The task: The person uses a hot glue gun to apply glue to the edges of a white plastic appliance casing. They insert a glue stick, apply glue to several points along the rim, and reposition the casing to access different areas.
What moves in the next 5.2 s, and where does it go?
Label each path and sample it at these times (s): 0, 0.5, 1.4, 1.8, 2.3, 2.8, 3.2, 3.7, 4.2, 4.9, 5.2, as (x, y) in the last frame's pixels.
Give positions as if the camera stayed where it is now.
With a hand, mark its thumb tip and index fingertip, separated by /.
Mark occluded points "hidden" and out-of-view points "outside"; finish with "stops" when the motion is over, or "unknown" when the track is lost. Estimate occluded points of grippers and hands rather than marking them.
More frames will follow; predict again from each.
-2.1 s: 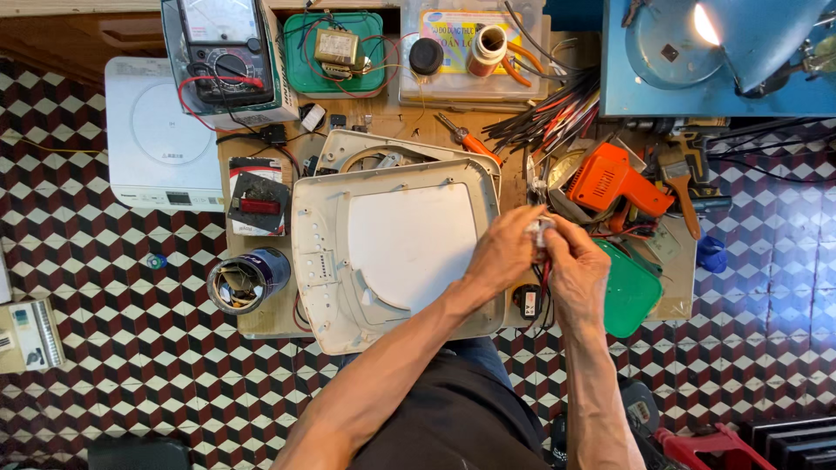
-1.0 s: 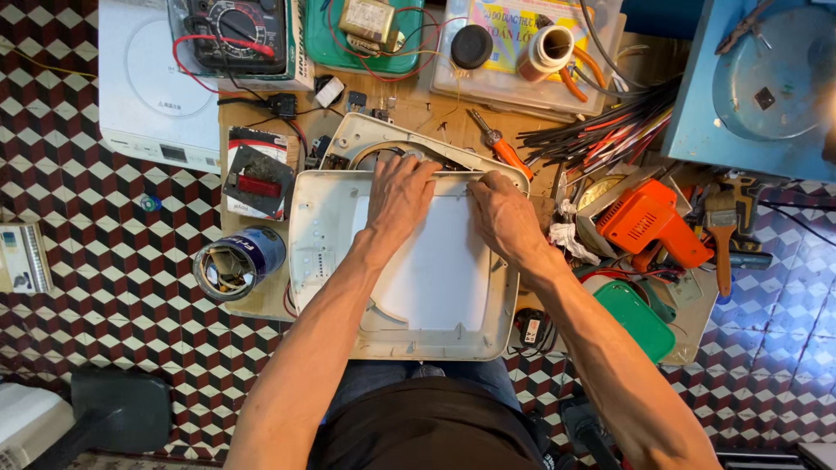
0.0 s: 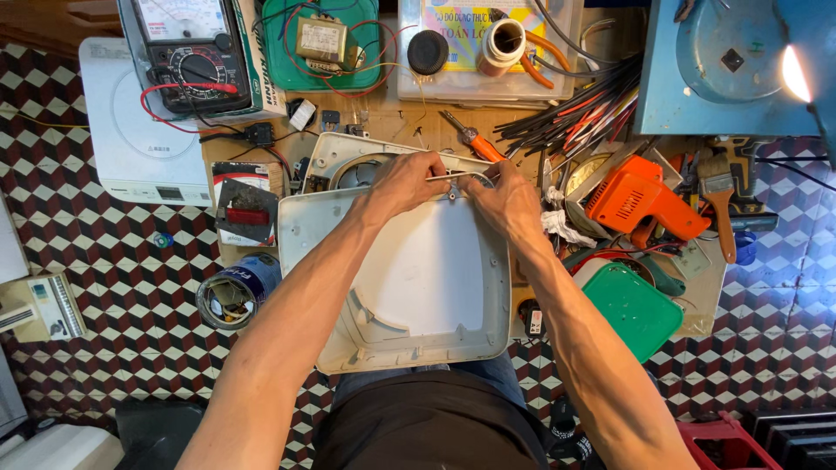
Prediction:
left hand: (446, 189)/(435, 177) (444, 185)/(437, 179) (451, 193)/(438, 183) (446, 188)/(441, 178) (440, 199)/(441, 179) (433, 195)/(434, 174) (426, 186)/(436, 174) (424, 188)/(435, 176) (418, 193)/(419, 175) (445, 193)/(444, 188) (447, 201)/(448, 198)
right hand: (462, 183)/(495, 175) (461, 193)/(490, 176) (465, 189)/(483, 181) (455, 189)/(481, 177) (463, 186)/(483, 175) (456, 196)/(456, 184) (457, 197)/(458, 191) (455, 198)/(457, 192) (461, 215)/(460, 218) (497, 225)/(506, 218) (488, 230)/(481, 223)

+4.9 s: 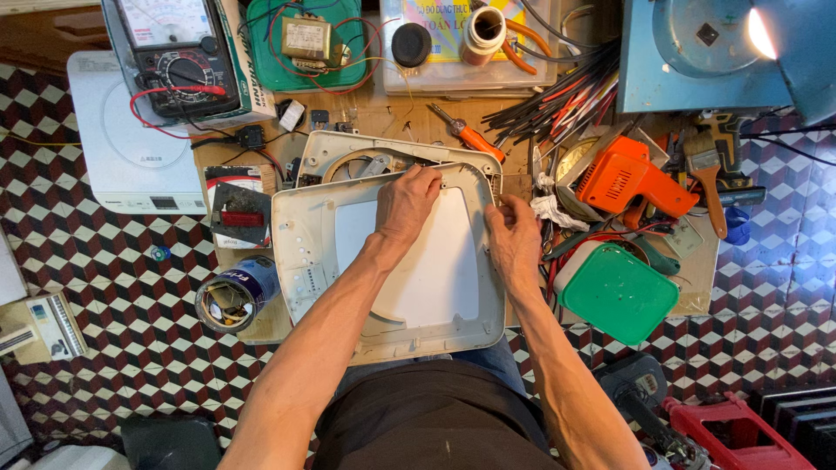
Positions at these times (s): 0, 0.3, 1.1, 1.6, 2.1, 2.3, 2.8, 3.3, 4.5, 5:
white plastic appliance casing: (389, 264) (390, 264) (390, 256) (388, 251) (377, 299) stops
blue hot glue gun with glue stick: hidden hidden hidden hidden outside outside outside outside (552, 376) (540, 323)
left hand: (437, 183)/(436, 179) (440, 191)/(440, 188) (451, 189)/(433, 192) (432, 188)/(426, 186) (474, 200)/(468, 195) (497, 219)/(510, 203) (500, 210)/(494, 227) (476, 221)/(461, 216) (569, 418)/(573, 378) (552, 352)/(556, 323)
right hand: (490, 211)/(498, 204) (482, 217)/(475, 212) (482, 213)/(477, 205) (483, 209)/(475, 206) (524, 251)/(537, 228) (617, 290)/(606, 278) outside outside (557, 401)/(560, 372) (623, 333)/(611, 315)

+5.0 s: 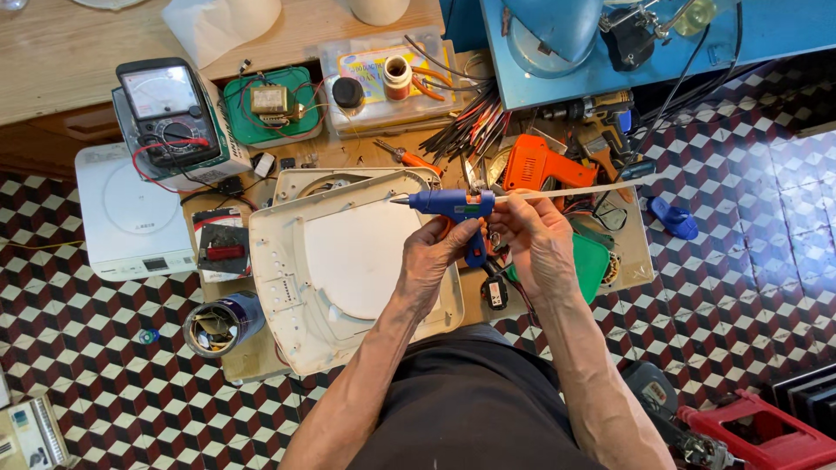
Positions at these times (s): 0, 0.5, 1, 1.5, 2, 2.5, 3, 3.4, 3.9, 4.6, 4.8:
white plastic appliance casing: (355, 268) (355, 268) (355, 268) (355, 268) (355, 268) (349, 291) (343, 292) stops
blue hot glue gun with glue stick: (455, 208) (459, 200) (465, 203) (442, 224) (433, 202) (415, 192) (422, 185) stops
left hand: (468, 226)/(475, 217) (476, 220)/(480, 217) (473, 221)/(480, 229) (453, 249)/(461, 244) (369, 239)/(358, 222) (359, 182)/(364, 175) (376, 189)/(372, 176) (382, 193)/(374, 176) stops
right hand: (521, 202)/(513, 197) (523, 195)/(515, 192) (515, 195)/(503, 184) (451, 225)/(446, 224) (433, 208)/(429, 209) (405, 204)/(405, 213) (414, 203)/(412, 210) stops

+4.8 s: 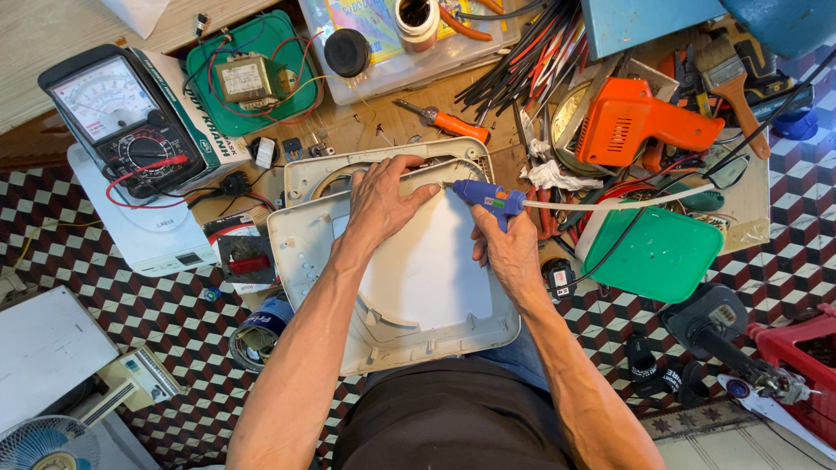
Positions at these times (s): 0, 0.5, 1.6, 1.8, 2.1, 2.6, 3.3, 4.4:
blue hot glue gun with glue stick: (490, 200) (491, 200) (490, 198) (489, 197) (488, 198) (488, 197) (491, 197) (479, 167)
left hand: (435, 192)/(418, 161) (434, 192)/(417, 162) (434, 191)/(417, 162) (434, 191)/(417, 162) (434, 192)/(417, 162) (435, 192)/(418, 163) (433, 191)/(417, 162) (379, 195)/(371, 175)
right hand: (477, 208)/(480, 219) (479, 210)/(484, 220) (477, 208)/(485, 222) (476, 208)/(484, 224) (476, 207)/(484, 223) (476, 208)/(484, 226) (479, 207)/(487, 224) (470, 183)/(486, 196)

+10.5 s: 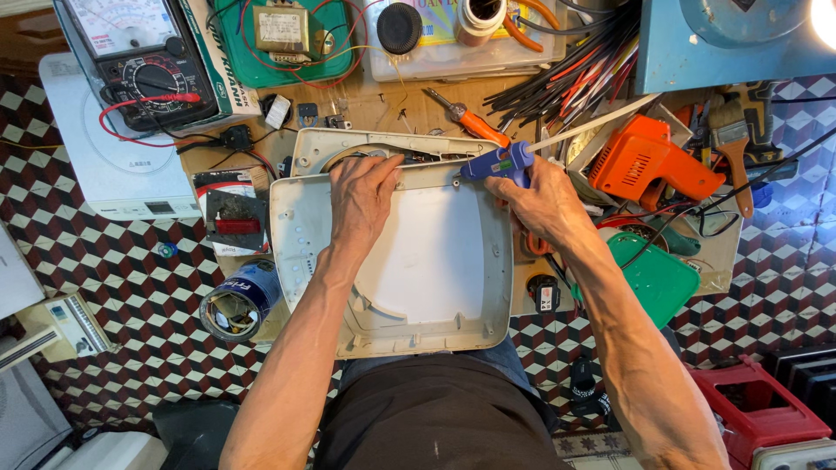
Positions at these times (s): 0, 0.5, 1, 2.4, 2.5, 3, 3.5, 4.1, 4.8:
blue hot glue gun with glue stick: (499, 162) (497, 160) (502, 166) (505, 171) (506, 171) (511, 177) (513, 188) (507, 188) (447, 228)
right hand: (491, 184)/(507, 192) (489, 180)/(508, 190) (493, 183)/(508, 193) (496, 187)/(505, 192) (497, 187)/(506, 192) (499, 194)/(510, 202) (498, 201)/(509, 213) (493, 202)/(494, 202) (447, 252)/(458, 211)

